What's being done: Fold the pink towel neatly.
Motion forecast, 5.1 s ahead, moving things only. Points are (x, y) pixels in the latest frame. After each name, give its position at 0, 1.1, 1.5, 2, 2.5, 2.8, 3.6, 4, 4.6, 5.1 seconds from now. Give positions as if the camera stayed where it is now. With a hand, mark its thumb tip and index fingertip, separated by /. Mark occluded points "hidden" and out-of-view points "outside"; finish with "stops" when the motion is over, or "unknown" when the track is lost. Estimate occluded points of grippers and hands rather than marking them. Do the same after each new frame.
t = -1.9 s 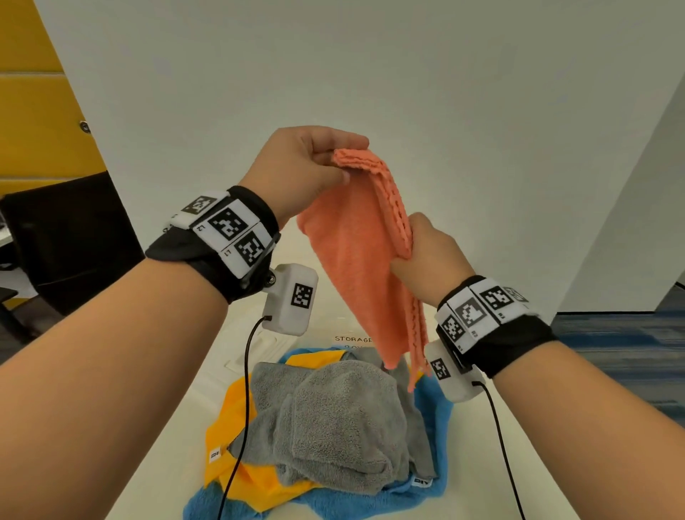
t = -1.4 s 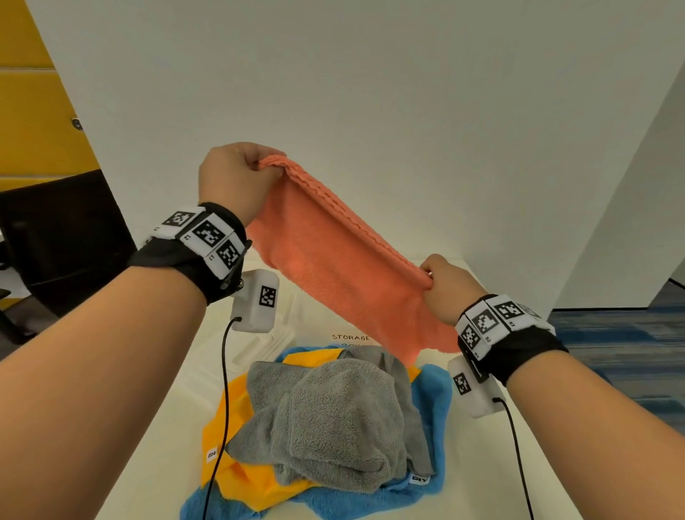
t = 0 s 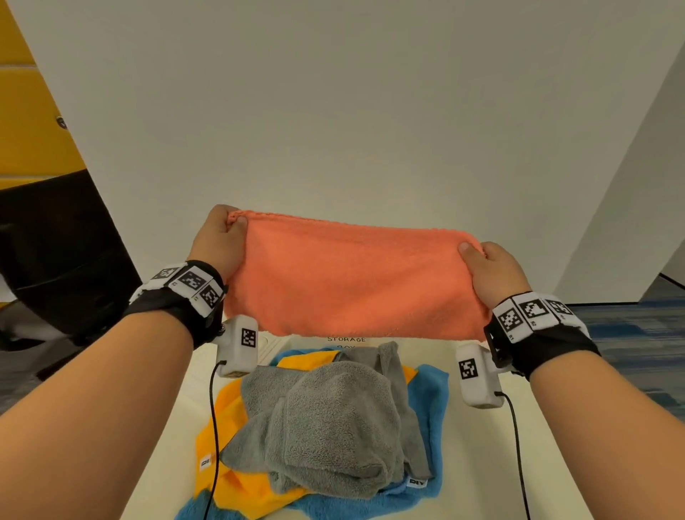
pink towel: (355, 279) (372, 310) (377, 301) (373, 310) (366, 306) (360, 309) (372, 313) (368, 319) (366, 322) (363, 321)
left hand: (239, 215)/(244, 216) (369, 256)/(362, 262) (384, 253)/(369, 255) (362, 267)/(360, 257) (371, 255)/(359, 256) (350, 261)/(354, 258) (350, 267)/(351, 262) (340, 269)/(341, 267) (361, 270)/(359, 269) (358, 271)/(357, 265)
right hand: (466, 241)/(465, 264) (382, 253)/(383, 270) (408, 223)/(365, 258) (374, 266)/(372, 264) (366, 264)/(349, 270) (368, 268)/(352, 263) (390, 266)/(388, 279) (398, 269)/(396, 281) (367, 278)/(368, 281) (365, 279)/(364, 275)

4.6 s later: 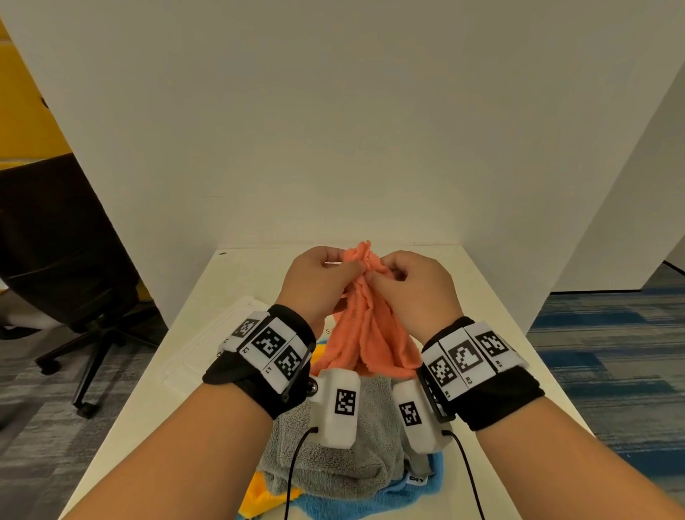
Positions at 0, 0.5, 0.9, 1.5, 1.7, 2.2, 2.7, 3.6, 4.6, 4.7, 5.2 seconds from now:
pink towel: (365, 319) (362, 319) (367, 319) (373, 317) (373, 318) (352, 325) (363, 338) (373, 267) (370, 248) (374, 245) (398, 229)
left hand: (361, 263)/(358, 263) (357, 264)/(356, 258) (359, 265)/(357, 257) (363, 271)/(359, 260) (362, 259)/(359, 262) (348, 257)/(348, 263) (357, 266)/(357, 264) (308, 248)/(298, 262) (366, 281)/(368, 274) (363, 270)/(357, 269) (364, 314)/(367, 281)
right hand: (367, 272)/(367, 276) (364, 274)/(363, 270) (368, 269)/(370, 272) (377, 260)/(376, 261) (375, 239)/(371, 271) (373, 258)/(358, 259) (366, 308)/(368, 286) (413, 226)/(413, 233) (419, 203)/(402, 202) (431, 204)/(413, 204) (445, 185)/(428, 194)

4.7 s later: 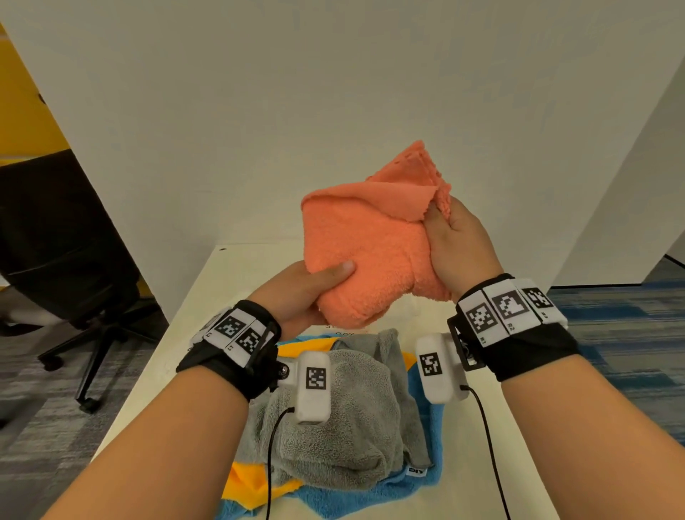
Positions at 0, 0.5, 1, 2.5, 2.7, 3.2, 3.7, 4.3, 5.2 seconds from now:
pink towel: (372, 238) (396, 222) (396, 231) (373, 244) (356, 239) (350, 246) (349, 256) (349, 301) (357, 313)
left hand: (361, 263)/(356, 262) (363, 307)/(366, 274) (326, 245)/(343, 250) (330, 234)/(331, 236) (320, 224)/(315, 220) (310, 219)/(305, 211) (328, 234)/(316, 217) (347, 286)/(347, 242) (322, 289)/(319, 261)
right hand: (429, 196)/(411, 196) (443, 177)/(427, 187) (444, 186)/(429, 197) (433, 205)/(424, 238) (411, 201)/(413, 236) (417, 223)/(429, 258) (397, 246)/(406, 273) (405, 266)/(404, 255) (394, 261)/(404, 269)

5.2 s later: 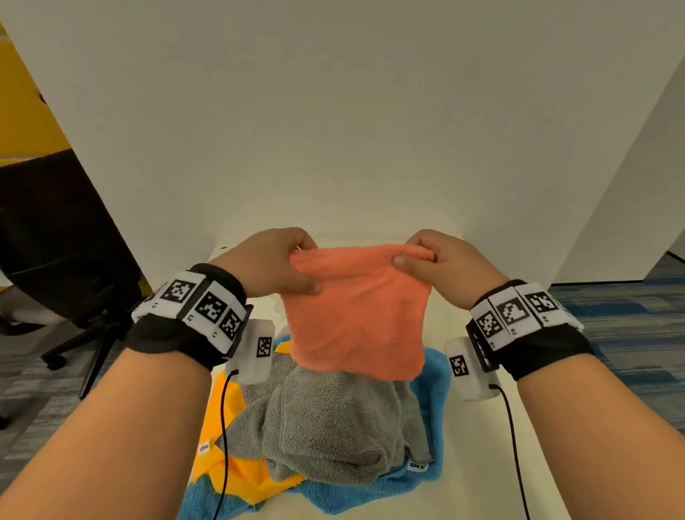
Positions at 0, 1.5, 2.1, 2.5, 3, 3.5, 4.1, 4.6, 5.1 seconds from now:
pink towel: (358, 309) (300, 300) (278, 308) (335, 328) (489, 364) (551, 405) (555, 428) (568, 437) (551, 434)
left hand: (322, 285)/(320, 258) (290, 216)/(289, 212) (280, 227)/(284, 231) (321, 261)/(327, 254) (380, 296)/(380, 309) (451, 369)/(437, 376) (474, 435)/(450, 390) (474, 424)/(472, 409) (487, 462)/(463, 397)
right hand: (394, 257)/(404, 265) (373, 274)/(371, 267) (405, 249)/(397, 263) (433, 264)/(423, 279) (490, 310)/(484, 324) (534, 362)/(533, 375) (527, 413)/(536, 402) (547, 407)/(534, 384) (524, 472)/(545, 416)

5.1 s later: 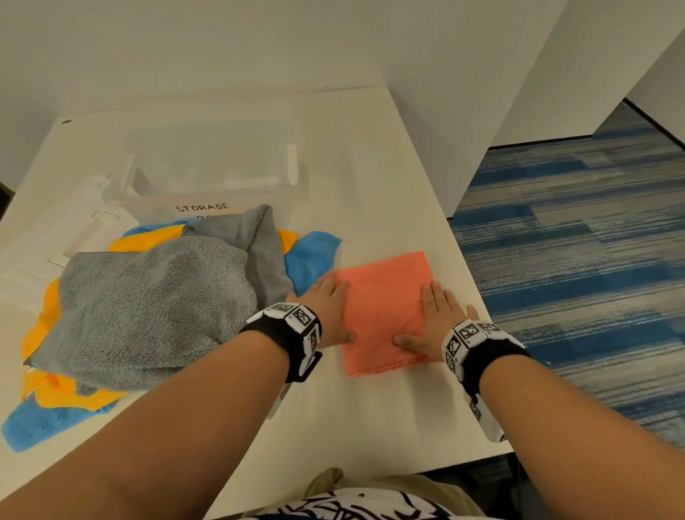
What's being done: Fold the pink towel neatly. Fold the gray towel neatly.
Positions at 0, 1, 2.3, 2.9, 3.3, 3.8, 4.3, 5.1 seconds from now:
pink towel: (387, 312) (388, 309) (252, 362) stops
gray towel: (148, 309) (148, 309) (166, 319) (117, 307) outside outside (1, 311) outside
left hand: (355, 336)/(344, 276) (354, 340)/(349, 277) (166, 267)/(153, 258) (125, 236)/(109, 236) (88, 177)/(76, 151) (43, 110)/(40, 56) (73, 134)/(57, 162) outside
right hand: (393, 339)/(428, 284) (381, 331)/(425, 282) (218, 269)/(252, 270) (209, 253)/(236, 246) (155, 141)/(168, 149) (139, 134)/(153, 151) (107, 103)/(111, 112) (111, 93)/(179, 128)

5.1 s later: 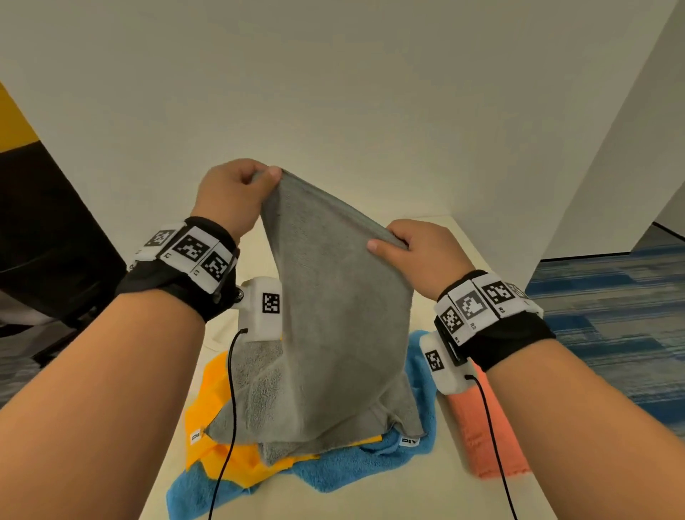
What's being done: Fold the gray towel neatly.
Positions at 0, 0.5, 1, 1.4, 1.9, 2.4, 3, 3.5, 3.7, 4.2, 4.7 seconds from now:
gray towel: (334, 311) (321, 252) (339, 236) (336, 239) (339, 258) (329, 252) (333, 271) (348, 303) (355, 314) (357, 315) (352, 319)
left hand: (276, 164)/(282, 178) (216, 116)/(224, 125) (222, 134)/(224, 138) (210, 136)/(219, 137) (224, 142)/(228, 140) (186, 144)/(187, 153) (189, 149)/(198, 151) (278, 191)/(270, 204) (338, 207)/(333, 221) (354, 215)/(354, 221) (346, 225)/(364, 214)
right hand: (369, 238)/(396, 257) (455, 192)/(448, 190) (485, 185)/(470, 184) (483, 187)/(471, 193) (473, 208)/(476, 183) (451, 197)/(453, 212) (497, 191)/(471, 185) (425, 198)/(427, 206) (384, 214)/(379, 220) (363, 215)/(357, 209) (363, 216)/(363, 198)

